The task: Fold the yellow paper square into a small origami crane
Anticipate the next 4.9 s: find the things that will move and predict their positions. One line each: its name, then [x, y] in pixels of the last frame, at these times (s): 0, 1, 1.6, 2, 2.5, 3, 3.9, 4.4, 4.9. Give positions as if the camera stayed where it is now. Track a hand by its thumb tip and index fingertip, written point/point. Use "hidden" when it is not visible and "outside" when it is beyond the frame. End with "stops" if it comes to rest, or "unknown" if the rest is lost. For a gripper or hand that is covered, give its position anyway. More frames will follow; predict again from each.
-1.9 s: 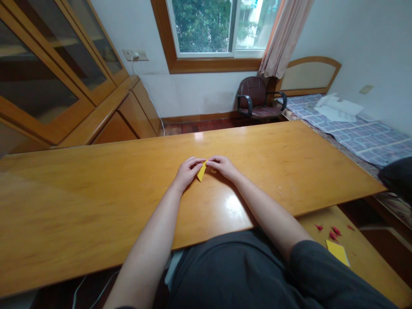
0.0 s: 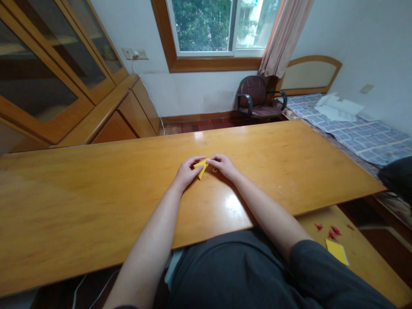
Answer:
folded yellow origami paper: [202, 167] [202, 168] [200, 164] [200, 162] [204, 157] [204, 160] [203, 167] [205, 163] [204, 157]
left hand: [203, 166]/[205, 159] [203, 166]/[204, 159] [199, 161]/[197, 153] [195, 158]/[193, 152] [204, 164]/[202, 158] [200, 161]/[200, 162] [201, 162]/[200, 166] [202, 163]/[201, 166] [204, 165]/[204, 167]
right hand: [206, 161]/[208, 164] [207, 161]/[209, 163] [210, 159]/[211, 164] [210, 158]/[212, 163] [214, 155]/[214, 159] [213, 154]/[214, 158] [206, 164]/[207, 165] [208, 160]/[208, 163] [210, 158]/[209, 161]

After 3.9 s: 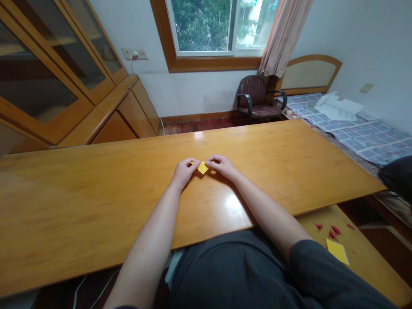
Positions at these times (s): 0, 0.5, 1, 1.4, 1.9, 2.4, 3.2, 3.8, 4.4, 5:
folded yellow origami paper: [203, 167] [204, 163] [204, 157] [204, 157] [205, 157] [207, 163] [204, 166] stops
left hand: [201, 162]/[200, 166] [202, 163]/[201, 166] [204, 165]/[203, 167] [200, 161]/[198, 154] [200, 161]/[199, 155] [202, 163]/[202, 159] [200, 161]/[198, 154] [201, 161]/[200, 162] stops
right hand: [206, 163]/[207, 165] [208, 159]/[208, 163] [209, 158]/[209, 161] [207, 161]/[207, 165] [208, 160]/[209, 167] [209, 159]/[208, 153] [207, 162]/[205, 157] stops

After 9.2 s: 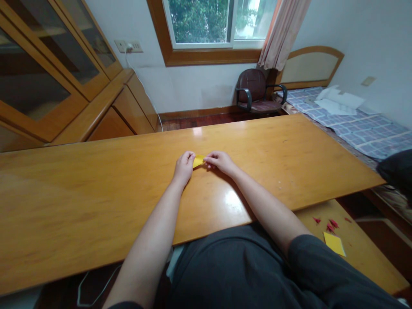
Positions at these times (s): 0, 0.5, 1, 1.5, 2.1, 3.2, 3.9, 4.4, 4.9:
left hand: [194, 155]/[196, 158] [196, 157]/[198, 159] [196, 157]/[198, 158] [193, 156]/[195, 156] [187, 154]/[189, 156] [199, 158]/[199, 160] [201, 162]/[200, 165] [193, 158]/[194, 160] [198, 160]/[198, 163]
right hand: [203, 159]/[205, 162] [201, 166]/[203, 166] [201, 166]/[206, 169] [203, 162]/[205, 166] [205, 157]/[207, 160] [205, 158]/[205, 159] [204, 162]/[205, 164] [211, 153]/[212, 155] [204, 160]/[205, 162]

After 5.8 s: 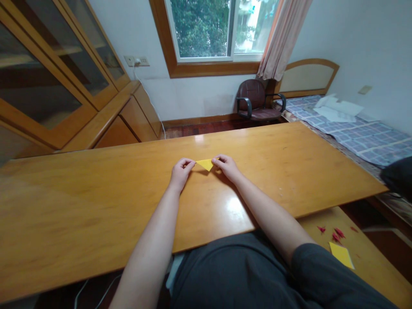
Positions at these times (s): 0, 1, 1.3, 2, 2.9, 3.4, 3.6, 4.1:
left hand: [194, 163]/[194, 164] [202, 168]/[202, 170] [203, 168]/[203, 171] [196, 164]/[196, 167] [202, 167]/[202, 170] [197, 164]/[197, 167] [193, 161]/[193, 164] [200, 165]/[200, 167]
right hand: [212, 160]/[213, 163] [207, 168]/[207, 168] [207, 168]/[207, 169] [215, 158]/[215, 160] [208, 166]/[209, 168] [213, 160]/[213, 162] [216, 157]/[216, 160] [212, 161]/[212, 164]

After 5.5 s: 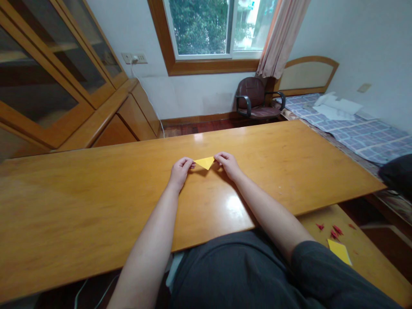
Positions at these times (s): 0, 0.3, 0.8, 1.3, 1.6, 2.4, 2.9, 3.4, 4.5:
left hand: [193, 160]/[194, 164] [193, 160]/[194, 163] [194, 162]/[195, 164] [194, 162]/[194, 165] [192, 161]/[194, 163] [206, 170]/[205, 159] [200, 167]/[204, 165] [199, 163]/[194, 171] [196, 164]/[195, 158]
right hand: [215, 157]/[215, 161] [215, 156]/[215, 160] [215, 156]/[214, 160] [215, 156]/[215, 160] [216, 156]/[215, 160] [214, 157]/[214, 161] [211, 159]/[212, 163] [204, 168]/[205, 174] [207, 165]/[206, 160]

